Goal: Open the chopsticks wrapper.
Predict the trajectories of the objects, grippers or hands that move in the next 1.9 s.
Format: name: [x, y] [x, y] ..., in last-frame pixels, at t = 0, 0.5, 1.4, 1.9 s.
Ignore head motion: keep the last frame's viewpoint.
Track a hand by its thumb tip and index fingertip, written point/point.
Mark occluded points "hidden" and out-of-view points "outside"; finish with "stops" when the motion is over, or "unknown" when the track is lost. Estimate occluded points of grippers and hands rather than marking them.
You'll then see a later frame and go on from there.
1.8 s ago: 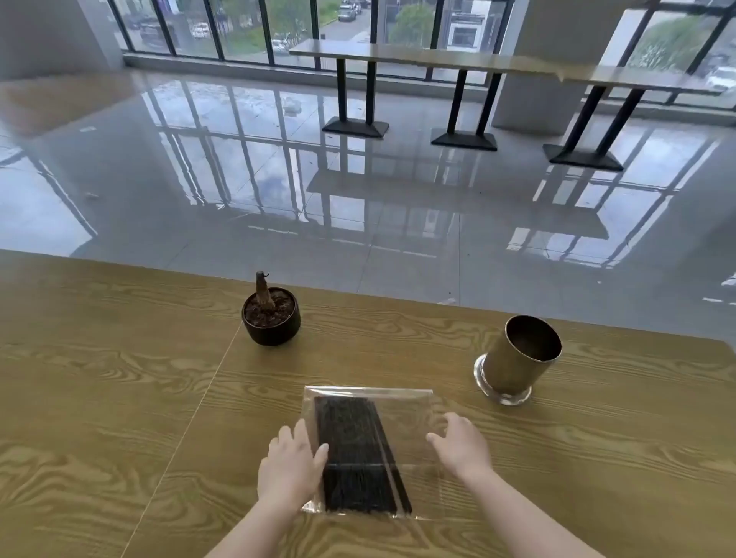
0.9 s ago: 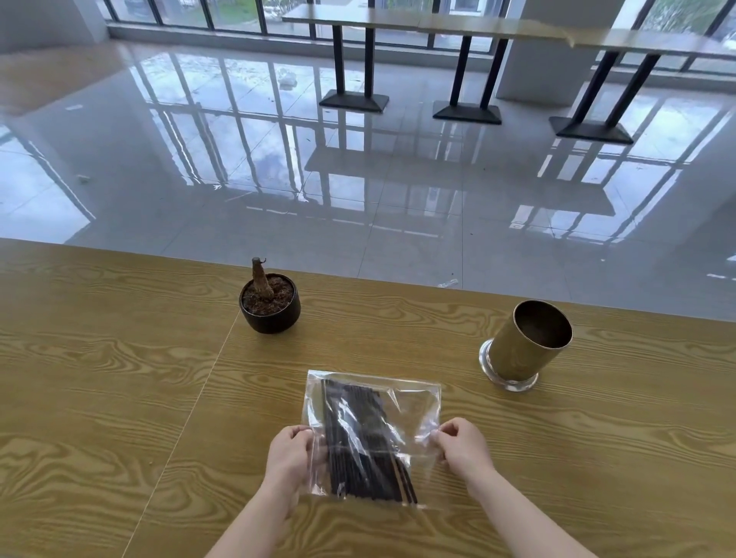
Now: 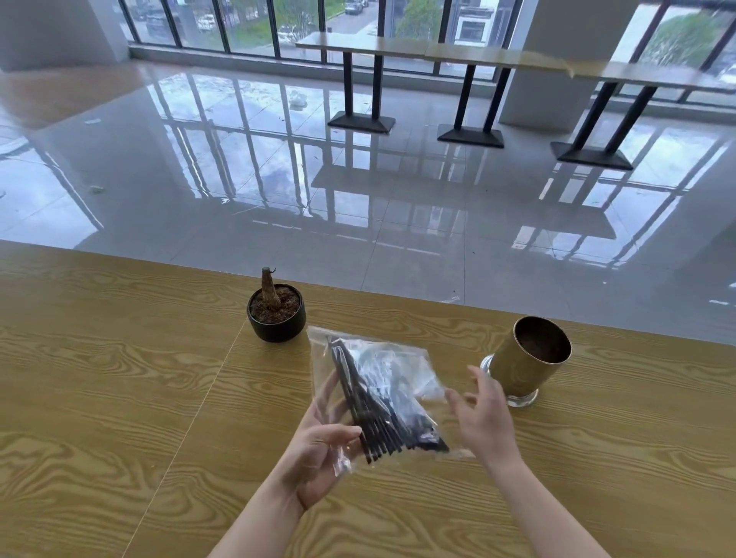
clear plastic wrapper: [379, 394] [359, 385] [362, 399] [356, 409]
bundle of black chopsticks: [377, 408] [361, 397] [365, 423] [355, 422]
left hand: [365, 441]/[353, 368] [365, 458]/[377, 372] [360, 465]/[372, 365] [347, 464]/[372, 374]
right hand: [448, 394]/[465, 372] [351, 426]/[344, 413] [345, 417]/[347, 417] [378, 391]/[380, 402]

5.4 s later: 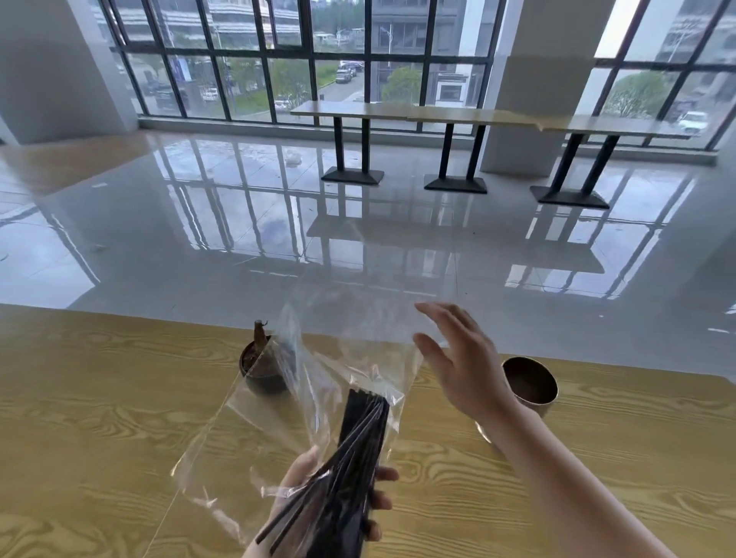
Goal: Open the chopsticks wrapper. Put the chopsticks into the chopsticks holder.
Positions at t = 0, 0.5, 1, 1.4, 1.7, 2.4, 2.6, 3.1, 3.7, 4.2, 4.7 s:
clear plastic wrapper: hidden [338, 394] [313, 420] [312, 415] [314, 414] [310, 363] [335, 371] [367, 350] [393, 345] [519, 349] [677, 376]
bundle of black chopsticks: hidden [353, 477] [327, 489] [330, 490] [327, 499] [303, 406] [323, 419] [377, 413] [405, 416] [514, 431] [685, 462]
right hand: [417, 331]/[419, 303] [392, 334]/[397, 304] [412, 342]/[415, 348] [429, 367]/[428, 358] [435, 368]/[415, 353] [407, 480]/[396, 425] outside/[386, 436] [480, 367]/[464, 360] [515, 364]/[511, 342] [613, 429]/[590, 422] outside

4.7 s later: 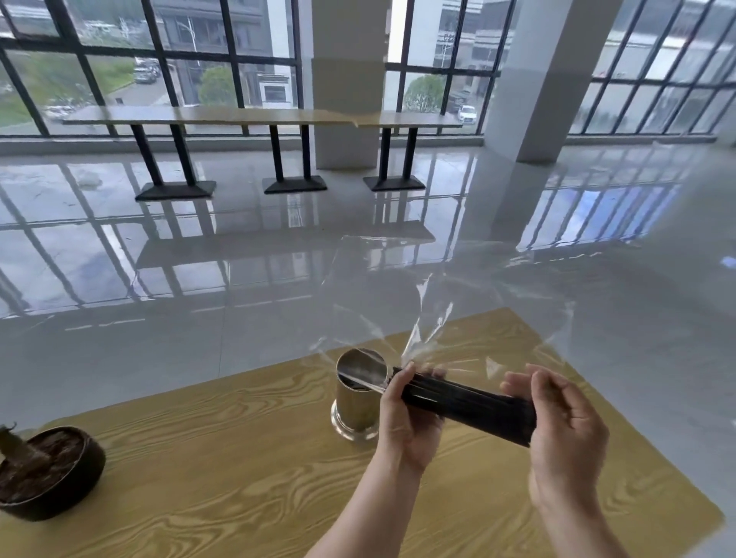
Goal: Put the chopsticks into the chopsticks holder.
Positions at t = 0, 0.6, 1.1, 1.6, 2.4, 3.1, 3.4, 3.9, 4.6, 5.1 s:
clear plastic wrapper: [449, 334] [478, 325] [432, 302] [419, 292] [412, 294] [406, 301] [408, 301] [419, 304] [424, 298] [424, 284]
bundle of black chopsticks: [466, 405] [489, 386] [449, 352] [435, 337] [421, 328] [412, 337] [408, 345] [400, 360] [368, 368] [368, 370]
left hand: [425, 367]/[426, 369] [456, 361]/[459, 360] [421, 341]/[445, 345] [401, 331]/[424, 332] [384, 334]/[406, 329] [378, 342]/[395, 340] [381, 344]/[399, 341] [385, 341]/[406, 338] [361, 349]/[401, 349] [357, 362]/[399, 358]
right hand: [540, 373]/[526, 372] [549, 338]/[532, 344] [472, 279]/[468, 287] [444, 253]/[444, 260] [428, 262]/[427, 265] [426, 259]/[425, 264] [425, 264]/[425, 271] [431, 307]/[438, 293] [441, 261]/[440, 261] [461, 231]/[453, 230]

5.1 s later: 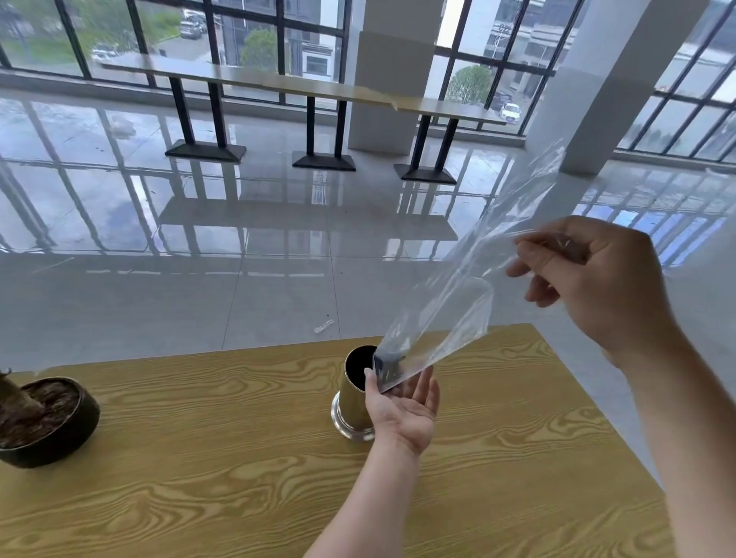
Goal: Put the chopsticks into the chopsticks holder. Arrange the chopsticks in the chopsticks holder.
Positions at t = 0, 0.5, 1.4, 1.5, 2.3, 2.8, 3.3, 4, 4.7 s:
clear plastic wrapper: [460, 293] [443, 293] [336, 300] [327, 301] [192, 514] [197, 537] [220, 499] stops
bundle of black chopsticks: [377, 365] [377, 365] [377, 365] [377, 365] [377, 365] [377, 365] [377, 365] [383, 373] [407, 413]
metal chopstick holder: [357, 394] [357, 394] [357, 394] [357, 394] [357, 394] [357, 394] [357, 394] [371, 393] [389, 434]
left hand: [370, 363]/[415, 365] [344, 370]/[418, 360] [207, 333]/[208, 315] [213, 352]/[213, 332] outside/[59, 556] outside/[106, 535] [218, 549]/[213, 513] [368, 404]/[348, 355] [395, 449]/[353, 390]
right hand: [521, 243]/[514, 241] [517, 235]/[510, 236] [467, 293]/[448, 277] [456, 285]/[438, 270] [306, 481]/[323, 422] [306, 519]/[311, 478] [356, 460]/[378, 425] [372, 428]/[384, 380] [400, 471]/[399, 401]

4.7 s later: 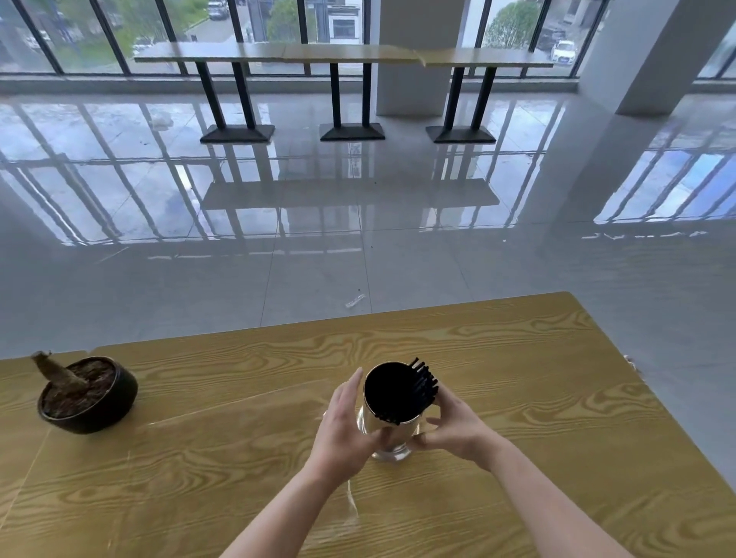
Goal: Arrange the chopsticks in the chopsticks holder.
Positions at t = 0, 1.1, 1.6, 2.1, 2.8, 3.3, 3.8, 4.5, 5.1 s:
bundle of black chopsticks: [409, 390] [396, 378] [396, 376] [399, 382] [394, 387] [394, 388] [396, 386] [405, 394] [405, 394]
single black chopstick: hidden hidden hidden hidden hidden hidden hidden [415, 347] [390, 327]
single black chopstick: hidden hidden hidden hidden hidden hidden hidden [411, 337] [392, 318]
single black chopstick: hidden hidden hidden hidden hidden hidden hidden [408, 334] [401, 306]
left hand: [397, 426]/[357, 366] [386, 376]/[387, 382] [381, 369]/[388, 364] [393, 381]/[394, 363] [383, 370]/[380, 358] [380, 372]/[381, 365] [380, 372]/[383, 368] [372, 377]/[359, 351] [373, 316]/[396, 335]
right hand: [403, 447]/[403, 378] [380, 392]/[388, 366] [379, 383]/[388, 358] [412, 388]/[408, 368] [386, 360]/[375, 340] [383, 357]/[380, 355] [385, 353]/[385, 351] [429, 291]/[427, 286] [460, 313]/[462, 304]

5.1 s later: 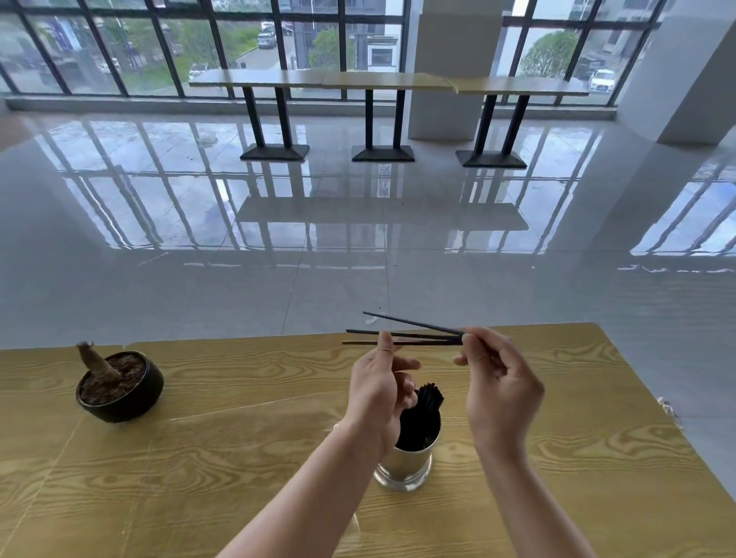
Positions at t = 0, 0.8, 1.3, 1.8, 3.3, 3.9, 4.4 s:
single black chopstick: [403, 343] [382, 362] [408, 348] [385, 347] [392, 356] [381, 351] [364, 323]
single black chopstick: [405, 335] [402, 349] [422, 349] [392, 352] [397, 379] [404, 376] [405, 377]
single black chopstick: [414, 323] [409, 343] [401, 326] [412, 269] [410, 371] [414, 359] [411, 361]
left hand: [388, 332]/[409, 352] [378, 341]/[389, 354] [425, 355]/[422, 349] [389, 335]/[396, 327] [403, 356]/[407, 365] [396, 353]/[402, 348] [349, 320]/[351, 327]
right hand: [471, 335]/[474, 326] [458, 392]/[464, 383] [440, 335]/[440, 333] [462, 326]/[465, 322] [392, 321]/[396, 318] [401, 310]/[411, 295] [412, 324]/[420, 306]

